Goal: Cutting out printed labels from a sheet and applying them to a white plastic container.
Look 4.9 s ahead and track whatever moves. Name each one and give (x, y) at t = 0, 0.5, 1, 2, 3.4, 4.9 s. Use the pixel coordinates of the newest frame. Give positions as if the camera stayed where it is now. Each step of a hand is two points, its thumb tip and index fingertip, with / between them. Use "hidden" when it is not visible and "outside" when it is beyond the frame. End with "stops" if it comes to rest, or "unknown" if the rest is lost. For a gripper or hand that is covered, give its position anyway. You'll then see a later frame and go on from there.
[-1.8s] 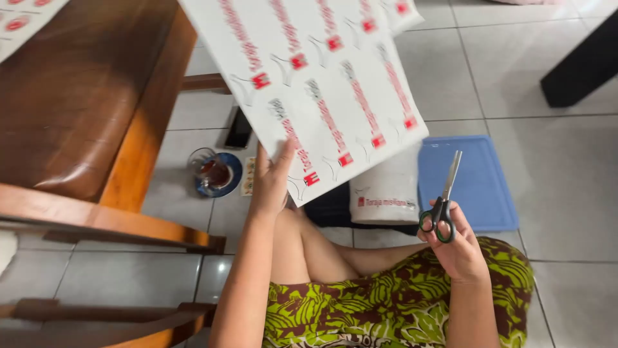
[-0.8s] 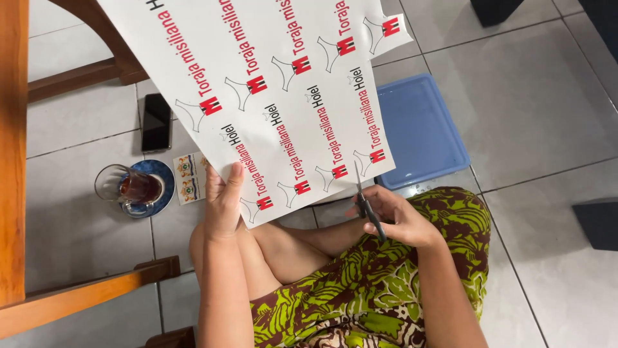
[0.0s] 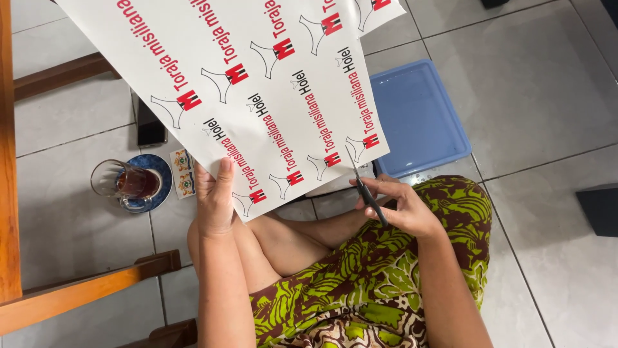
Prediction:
large sheet of printed hotel labels: (256, 82) (254, 78) (253, 73) (242, 95) (250, 109) (293, 119)
left hand: (224, 156)/(216, 134) (224, 154)/(216, 133) (225, 157)/(215, 135) (208, 147)/(190, 141) (247, 159)/(222, 133) (264, 174)/(245, 143)
right hand: (361, 214)/(353, 180) (365, 212)/(358, 181) (366, 213)/(361, 183) (353, 210)/(356, 180) (365, 215)/(357, 183) (362, 213)/(352, 195)

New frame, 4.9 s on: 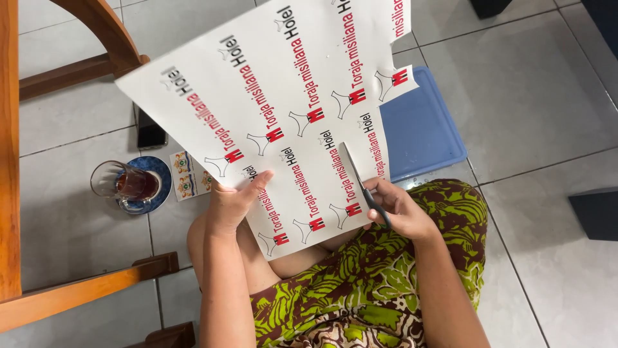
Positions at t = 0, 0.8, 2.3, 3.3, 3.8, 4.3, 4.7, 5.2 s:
black-handled scissors: (365, 190) (365, 190) (370, 185) (393, 193) (376, 184) (353, 170) (349, 198) (325, 217)
large sheet of printed hotel labels: (295, 121) (303, 124) (313, 126) (172, 78) (307, 108) (291, 118) (300, 122) (298, 129)
left hand: (266, 174)/(248, 144) (272, 175)/(255, 143) (275, 176)/(260, 143) (77, 82)/(45, 70) (273, 63)/(269, 53) (275, 178)/(255, 188) (287, 172)/(284, 174) (289, 178)/(294, 180)
right hand: (361, 213)/(352, 196) (364, 209)/(359, 197) (366, 201)/(363, 191) (404, 218)/(387, 202) (389, 208)/(363, 167) (359, 180)/(354, 149) (354, 208)/(341, 197) (313, 231)/(321, 222)

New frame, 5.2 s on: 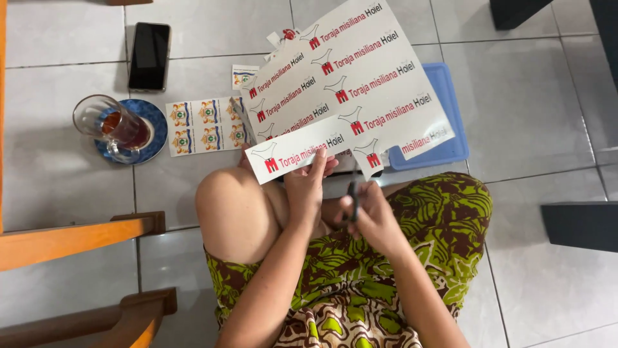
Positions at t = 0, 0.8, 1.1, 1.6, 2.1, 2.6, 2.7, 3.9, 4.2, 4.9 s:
black-handled scissors: (353, 191) (356, 176) (358, 176) (361, 176) (361, 172) (361, 173) (360, 173) (362, 174) (357, 172) (353, 166)
left hand: (324, 146)/(324, 150) (330, 159)/(325, 159) (331, 163)/(326, 165) (334, 161)/(329, 165) (337, 159)/(333, 163) (332, 153)/(330, 157) (330, 155)/(325, 155) (340, 150)/(332, 151) (341, 155)/(332, 155) (343, 157)/(335, 159)
right hand: (343, 203)/(346, 196) (350, 185)/(360, 185) (350, 187)/(361, 186) (354, 185)/(365, 184) (355, 183)/(364, 182) (357, 185)/(368, 179) (358, 185)/(366, 175) (359, 195)/(363, 172) (356, 187)/(360, 172) (353, 177)/(357, 170)

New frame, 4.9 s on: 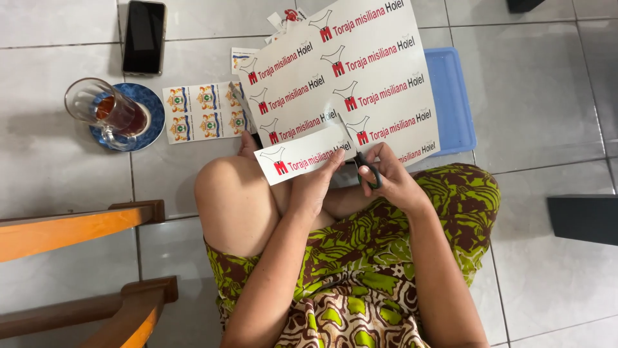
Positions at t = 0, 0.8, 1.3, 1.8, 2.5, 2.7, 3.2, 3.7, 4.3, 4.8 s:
black-handled scissors: (359, 157) (397, 175) (405, 162) (403, 154) (419, 70) (404, 84) (392, 98) (391, 102) (391, 102) (422, 68)
large sheet of printed hotel labels: (343, 92) outside outside outside hidden hidden hidden hidden hidden hidden
single cut-out hotel label: hidden outside hidden hidden outside outside (355, 3) (351, 20) (344, 31) (327, 36)
left hand: (349, 147)/(340, 149) (293, 8)/outside unknown
right hand: (359, 168)/(363, 161) (412, 188)/(391, 177) (420, 178)/(397, 164) (418, 170)/(397, 154) (431, 92)/(403, 82) (411, 101)/(394, 94) (397, 116)/(383, 106) (394, 121)/(384, 111) (394, 121)/(385, 109) (401, 93)/(404, 74)

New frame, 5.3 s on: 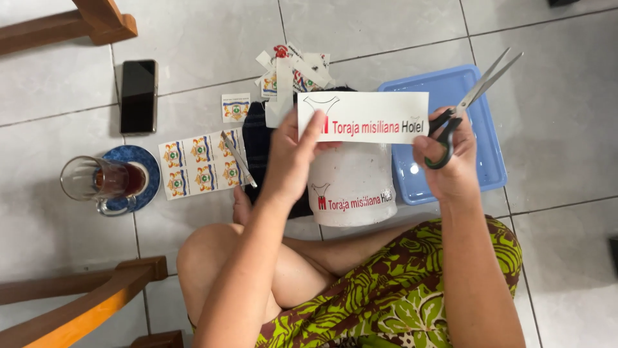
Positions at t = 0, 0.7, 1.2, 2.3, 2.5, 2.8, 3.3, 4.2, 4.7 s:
black-handled scissors: (456, 114) (427, 128) (453, 115) (541, 116) (550, 110) (572, 121) (439, 146) (433, 156) (475, 125)
single cut-out hotel label: (363, 117) (353, 142) (364, 120) (457, 73) (459, 71) (493, 69) (358, 161) (348, 172) (393, 186)
white plastic container: (351, 169) (351, 169) (351, 169) (315, 174) (315, 169) (339, 150) (332, 132) (332, 118) (332, 118)
left hand: (329, 119)/(331, 112) (309, 135)/(309, 131) (307, 126)/(307, 113) (338, 117)/(302, 117) (342, 111)/(299, 125) (349, 88)/(294, 96) (323, 79)/(294, 89) (298, 173)/(299, 164) (358, 234)/(357, 227)
right hand: (412, 134)/(431, 118) (398, 154)/(415, 137) (410, 135)/(428, 122) (499, 120)/(518, 113) (505, 118)/(525, 109) (531, 121)/(553, 114) (411, 169)/(424, 154) (399, 178)/(413, 160) (438, 145)/(449, 127)

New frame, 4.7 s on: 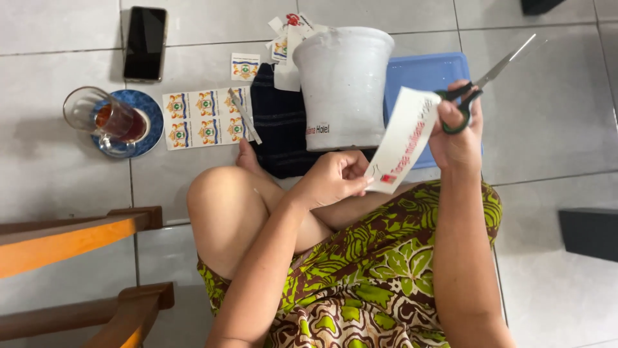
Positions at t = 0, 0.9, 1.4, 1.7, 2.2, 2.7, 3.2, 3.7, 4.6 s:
black-handled scissors: (477, 87) (373, 155) (371, 154) (369, 154) (371, 150) (365, 149) (376, 148) (364, 152) (371, 153)
single cut-out hotel label: (403, 139) (325, 96) (321, 101) (321, 102) (318, 111) (317, 104) (328, 101) (319, 77) (336, 80)
left hand: (369, 180)/(368, 174) (361, 132)/(349, 130) (362, 131)/(351, 129) (366, 130)/(355, 129) (367, 137)/(360, 136) (352, 128)/(346, 125) (351, 131)/(353, 127) (331, 117)/(335, 120) (343, 119)/(341, 120)
right hand: (443, 105)/(454, 91) (360, 174)/(356, 158) (360, 178)/(358, 159) (360, 176)/(358, 160) (360, 170)/(369, 148) (353, 173)/(366, 150) (368, 167)/(376, 141) (357, 178)/(366, 146) (365, 174)/(370, 143)

